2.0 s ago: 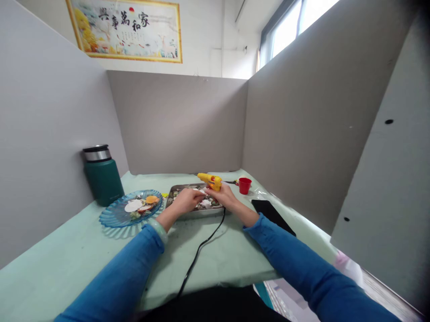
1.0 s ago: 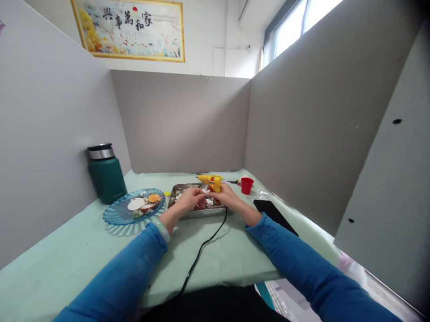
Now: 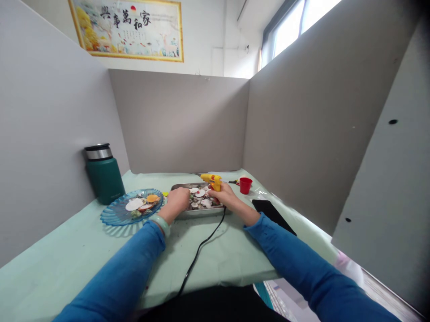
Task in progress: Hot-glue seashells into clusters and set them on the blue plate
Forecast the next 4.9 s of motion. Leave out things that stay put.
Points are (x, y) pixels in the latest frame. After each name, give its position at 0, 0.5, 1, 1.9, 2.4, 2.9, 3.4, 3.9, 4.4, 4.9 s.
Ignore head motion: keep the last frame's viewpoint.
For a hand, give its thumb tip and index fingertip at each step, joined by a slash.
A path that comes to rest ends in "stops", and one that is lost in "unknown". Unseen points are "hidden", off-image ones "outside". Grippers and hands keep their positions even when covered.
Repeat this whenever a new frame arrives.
left hand: (185, 201)/(188, 200) (184, 197)/(187, 197) (191, 205)/(193, 206) (202, 197)/(203, 196) (201, 194)/(200, 193) (204, 193)/(202, 192) (205, 191)/(204, 189) (204, 192)/(202, 190) stops

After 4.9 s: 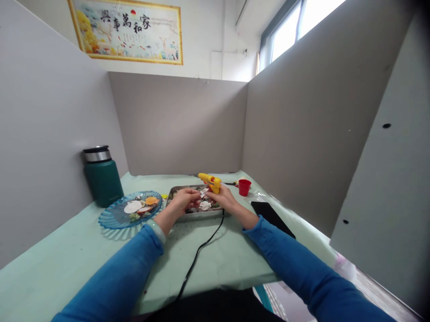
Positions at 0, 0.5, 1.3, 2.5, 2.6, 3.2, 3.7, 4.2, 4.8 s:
yellow hot glue gun: (212, 182) (212, 181) (213, 180) (206, 188) stops
white seashell cluster: (203, 193) (203, 191) (201, 191) (190, 183) stops
left hand: (204, 194)/(200, 194) (206, 197)/(204, 195) (204, 192)/(199, 193) (191, 185)/(189, 185) stops

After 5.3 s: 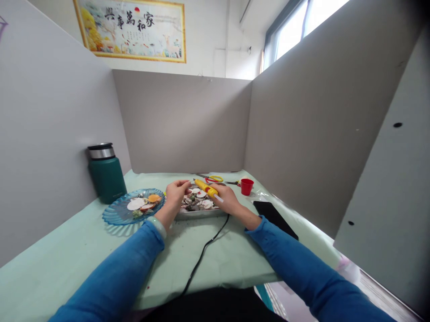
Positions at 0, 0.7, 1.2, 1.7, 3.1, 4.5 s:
yellow hot glue gun: (207, 188) (206, 189) (213, 180) (218, 176) (206, 188) (207, 187)
white seashell cluster: (191, 182) (192, 181) (196, 181) (207, 187) (191, 181) (193, 181)
left hand: (193, 182)/(190, 182) (195, 182)/(191, 182) (198, 183)/(195, 182) (208, 190)/(205, 189) (195, 180)/(191, 181) (193, 182)/(191, 182)
right hand: (209, 195)/(207, 193) (209, 195)/(207, 194) (209, 189)/(209, 188) (209, 186)/(211, 185) (209, 195)/(205, 193) (210, 194)/(206, 191)

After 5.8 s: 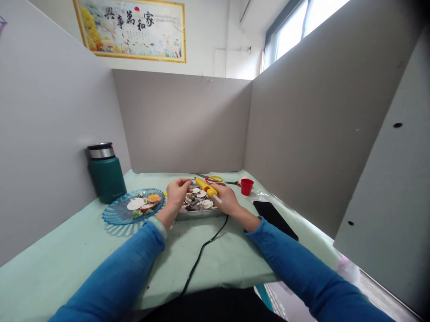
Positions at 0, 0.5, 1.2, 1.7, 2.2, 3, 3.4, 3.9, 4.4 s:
yellow hot glue gun: (208, 187) (222, 173) (223, 175) (221, 176) (219, 176) (218, 177) stops
white seashell cluster: (193, 181) (207, 183) (211, 187) stops
small white seashell: hidden hidden hidden (205, 201) (203, 188) (205, 187) stops
left hand: (193, 181)/(191, 181) (207, 184)/(204, 184) (205, 207)/(206, 205) (205, 206)/(203, 205) (208, 188)/(202, 187) (210, 187)/(206, 188) stops
right hand: (210, 195)/(206, 191) (210, 184)/(213, 180) (213, 186)/(215, 183) (212, 187)/(215, 184) (210, 187)/(212, 185) stops

